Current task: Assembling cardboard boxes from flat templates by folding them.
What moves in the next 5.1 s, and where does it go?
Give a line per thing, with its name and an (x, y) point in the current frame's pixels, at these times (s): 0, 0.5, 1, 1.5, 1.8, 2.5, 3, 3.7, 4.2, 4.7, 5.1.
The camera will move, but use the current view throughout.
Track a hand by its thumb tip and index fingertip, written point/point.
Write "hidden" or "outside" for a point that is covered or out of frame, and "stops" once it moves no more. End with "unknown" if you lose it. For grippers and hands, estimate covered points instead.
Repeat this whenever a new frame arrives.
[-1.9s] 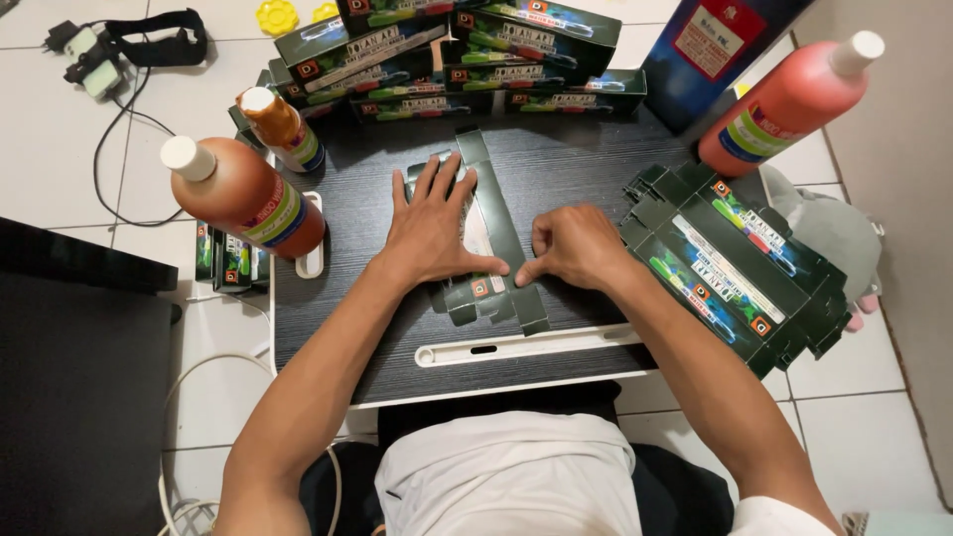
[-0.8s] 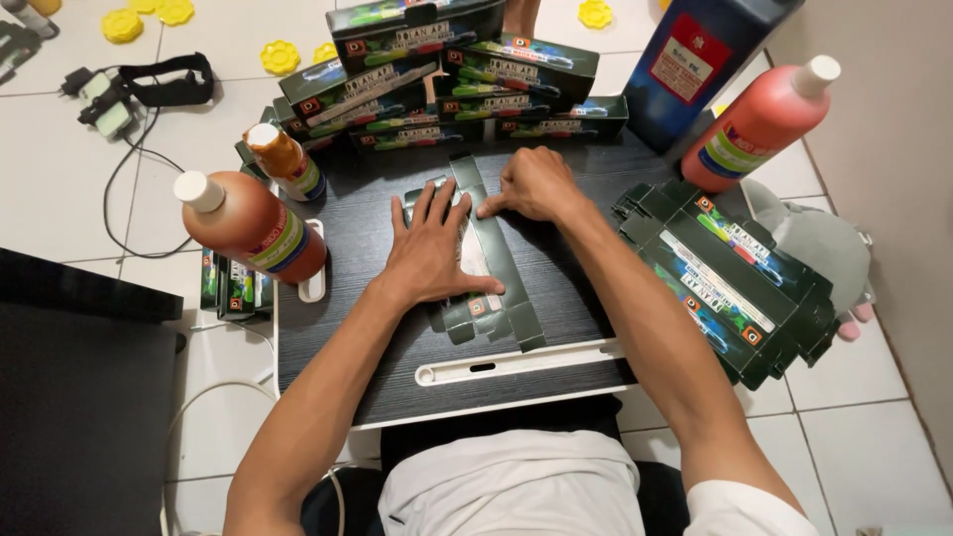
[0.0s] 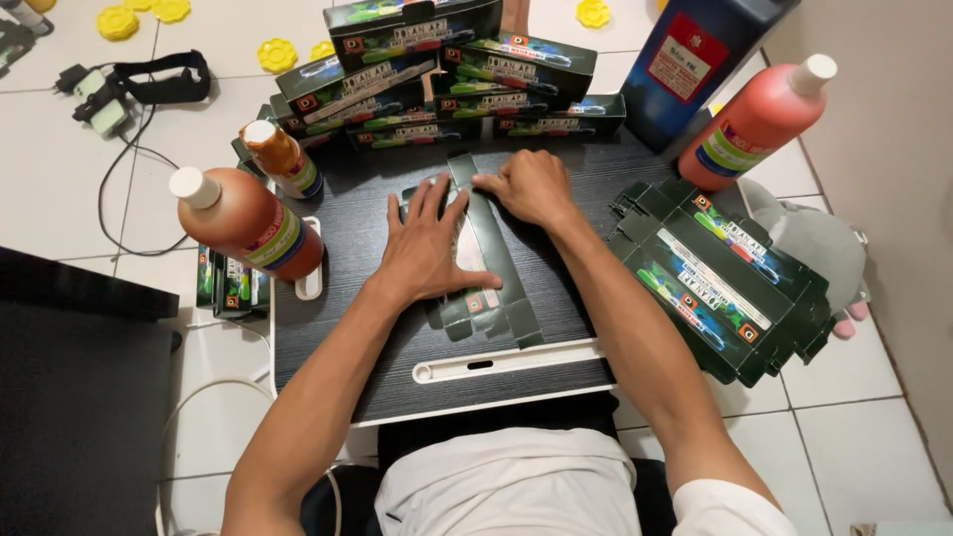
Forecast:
dark green printed cardboard box template with white inside: (471, 255) (462, 240) (460, 241) (461, 241) (461, 238) (459, 239) (461, 237) (466, 255) (455, 254) (482, 223) (476, 224)
left hand: (504, 285)/(463, 195) (497, 273)/(455, 191) (498, 280)/(454, 191) (497, 280)/(453, 190) (496, 281)/(453, 190) (496, 280)/(453, 190) (497, 281)/(453, 190) (449, 216)/(411, 167) (415, 197)/(396, 157) (439, 190)/(351, 130) (475, 268)/(468, 266)
right hand: (476, 183)/(511, 203) (505, 255)/(517, 229) (500, 271)/(517, 231) (480, 229)/(503, 201) (478, 219)/(498, 201) (474, 181)/(500, 196) (474, 170)/(502, 191) (480, 234)/(487, 208) (460, 251)/(460, 198) (526, 210)/(513, 189) (521, 209)/(523, 179)

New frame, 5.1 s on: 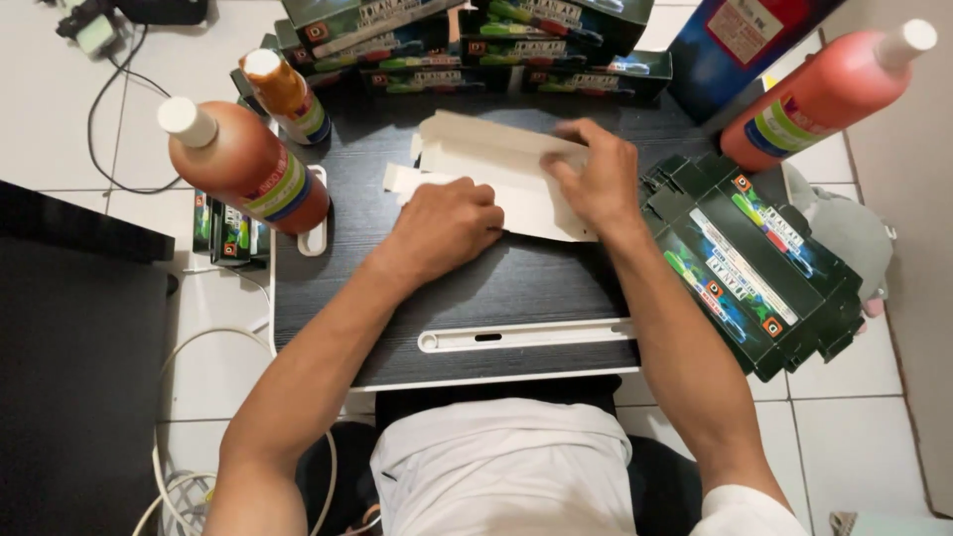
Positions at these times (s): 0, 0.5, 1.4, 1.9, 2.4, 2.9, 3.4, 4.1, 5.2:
dark green printed cardboard box template with white inside: (499, 182) (499, 177) (499, 153) (525, 188) (507, 204) (495, 218) (501, 218) stops
left hand: (495, 229)/(488, 227) (499, 243)/(487, 222) (498, 215)/(489, 205) (499, 192)/(487, 174) (469, 177)/(455, 144) (467, 187)/(461, 160) (505, 227)/(481, 190) (513, 237)/(498, 189) (520, 228)/(453, 218)
right hand: (549, 168)/(556, 135) (519, 226)/(526, 196) (518, 209)/(527, 197) (568, 195)/(575, 163) (570, 165)/(579, 133) (526, 186)/(521, 133) (531, 203)/(523, 189) (520, 217)/(515, 172) (543, 196)/(561, 151)

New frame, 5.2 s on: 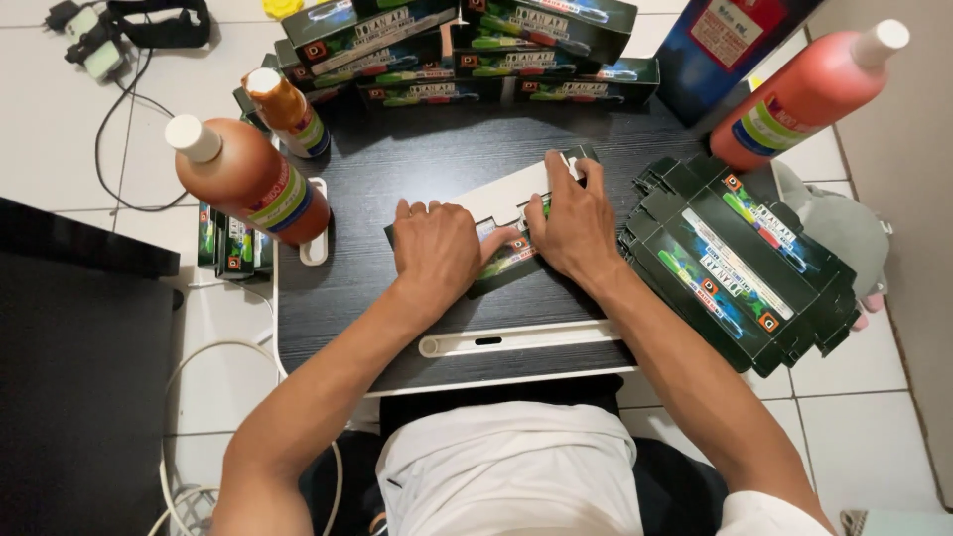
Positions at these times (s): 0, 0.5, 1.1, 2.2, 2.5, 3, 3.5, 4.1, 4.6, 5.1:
dark green printed cardboard box template with white inside: (499, 226) (498, 229) (494, 231) (503, 224) (505, 228) (500, 231) (494, 232) (498, 231) (497, 246) (498, 241)
left hand: (515, 233)/(449, 225) (466, 212)/(440, 210) (474, 213)/(437, 201) (484, 221)/(458, 193) (483, 228)/(436, 217) (483, 228)/(434, 224) (487, 225)/(436, 228) (480, 226)/(461, 198) (468, 227)/(471, 195) (465, 216)/(459, 206)
right hand: (537, 201)/(552, 157) (491, 240)/(466, 199) (526, 209)/(518, 169) (534, 196)/(527, 174) (546, 192)/(543, 170) (528, 195)/(543, 166) (511, 205)/(513, 188) (550, 207)/(537, 173) (529, 207)/(521, 171) (537, 194)/(539, 190)

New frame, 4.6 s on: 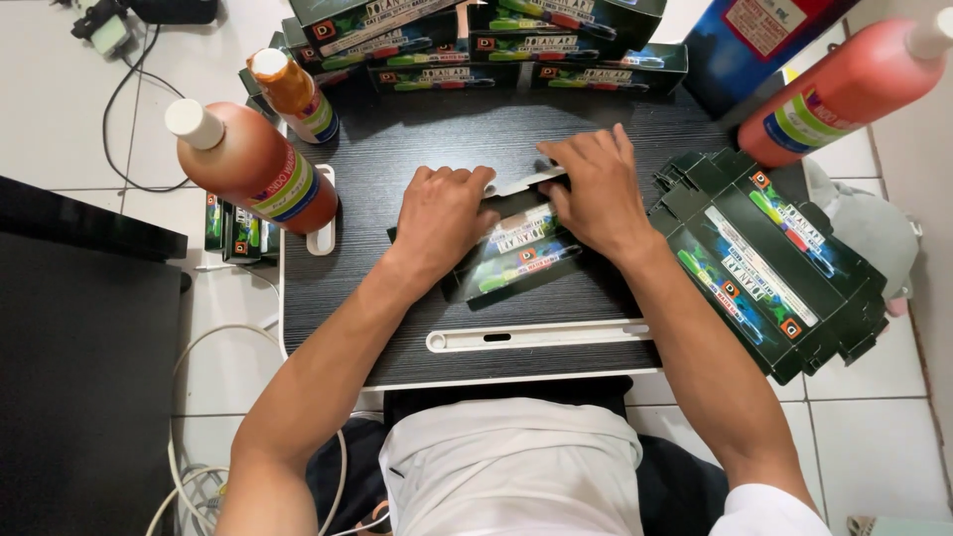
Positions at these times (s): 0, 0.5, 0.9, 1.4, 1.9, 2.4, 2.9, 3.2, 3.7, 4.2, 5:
dark green printed cardboard box template with white inside: (514, 231) (515, 226) (513, 196) (515, 206) (508, 205) (512, 199) (514, 201) (511, 207) (511, 206) (512, 203) (515, 194)
left hand: (484, 211)/(488, 178) (481, 199)/(475, 189) (464, 170)/(470, 166) (517, 242)/(487, 219) (520, 240)/(502, 193) (521, 250)/(489, 193) (525, 253)/(464, 224) (504, 217)/(456, 215) (494, 214)/(448, 193) (494, 211)/(450, 191) (502, 216)/(474, 182)
right hand: (549, 191)/(542, 152) (558, 177)/(560, 173) (565, 156)/(559, 162) (562, 212)/(542, 196) (525, 244)/(503, 185) (552, 192)/(537, 153) (561, 183)/(553, 148) (542, 189)/(543, 160) (514, 220)/(493, 190) (562, 184)/(546, 155) (562, 177)/(551, 147)

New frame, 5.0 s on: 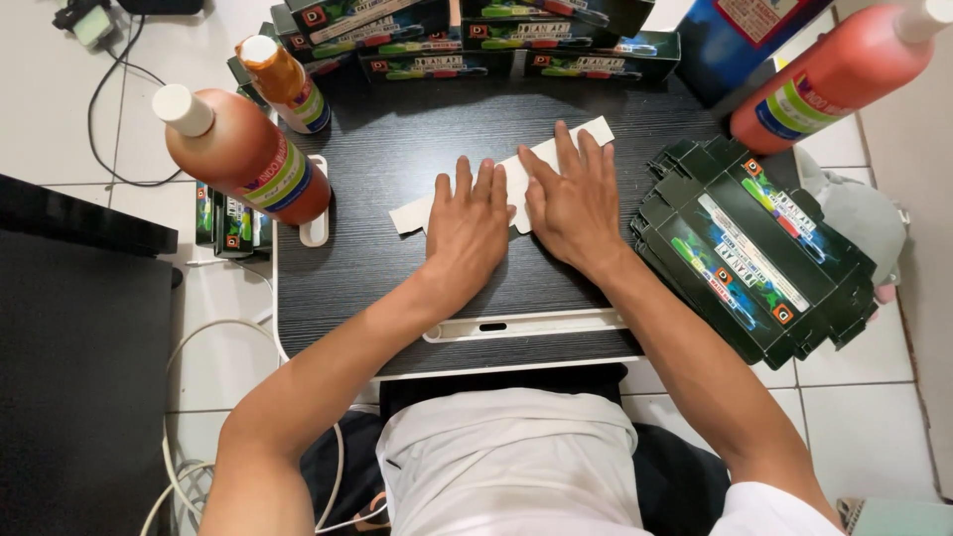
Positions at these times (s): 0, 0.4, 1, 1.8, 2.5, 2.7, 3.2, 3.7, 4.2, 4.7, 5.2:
dark green printed cardboard box template with white inside: (509, 189) (511, 190) (516, 190) (516, 187) (514, 173) (520, 170) (521, 199) (512, 202) (513, 217) stops
left hand: (497, 211)/(468, 177) (501, 220)/(467, 185) (531, 237)/(491, 177) (487, 171)/(478, 148) (451, 163)/(463, 129) (464, 158)/(471, 140) (479, 231)/(480, 181) (535, 286)/(508, 186) (541, 280)/(507, 187) (533, 251)/(487, 185) (517, 242)/(463, 225)
right hand: (557, 172)/(545, 141) (557, 172)/(548, 142) (564, 168)/(559, 138) (560, 162)/(556, 144) (568, 155)/(564, 133) (574, 134)/(569, 125) (564, 187)/(563, 176) (551, 235)/(539, 190) (516, 221)/(501, 168) (540, 179)/(531, 142) (542, 169)/(543, 134)

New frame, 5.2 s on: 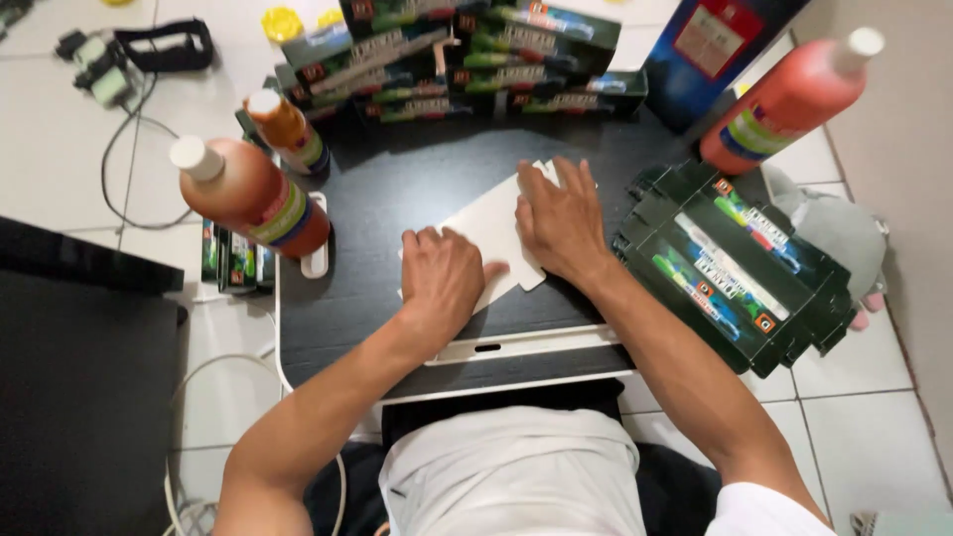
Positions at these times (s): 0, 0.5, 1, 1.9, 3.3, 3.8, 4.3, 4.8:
dark green printed cardboard box template with white inside: (499, 241) (494, 244) (494, 242) (498, 236) (506, 232) (515, 220) (498, 236) (494, 253)
left hand: (503, 270)/(453, 256) (481, 259)/(445, 255) (495, 257)/(452, 243) (499, 267)/(453, 241) (483, 231)/(467, 224) (485, 202)/(487, 195) (475, 227)/(452, 185) (471, 224)/(472, 199)
right hand: (521, 202)/(521, 170) (485, 238)/(466, 213) (515, 214)/(500, 191) (526, 204)/(509, 180) (528, 180)/(571, 127) (542, 186)/(588, 133) (536, 206)/(562, 181) (524, 205)/(523, 143)

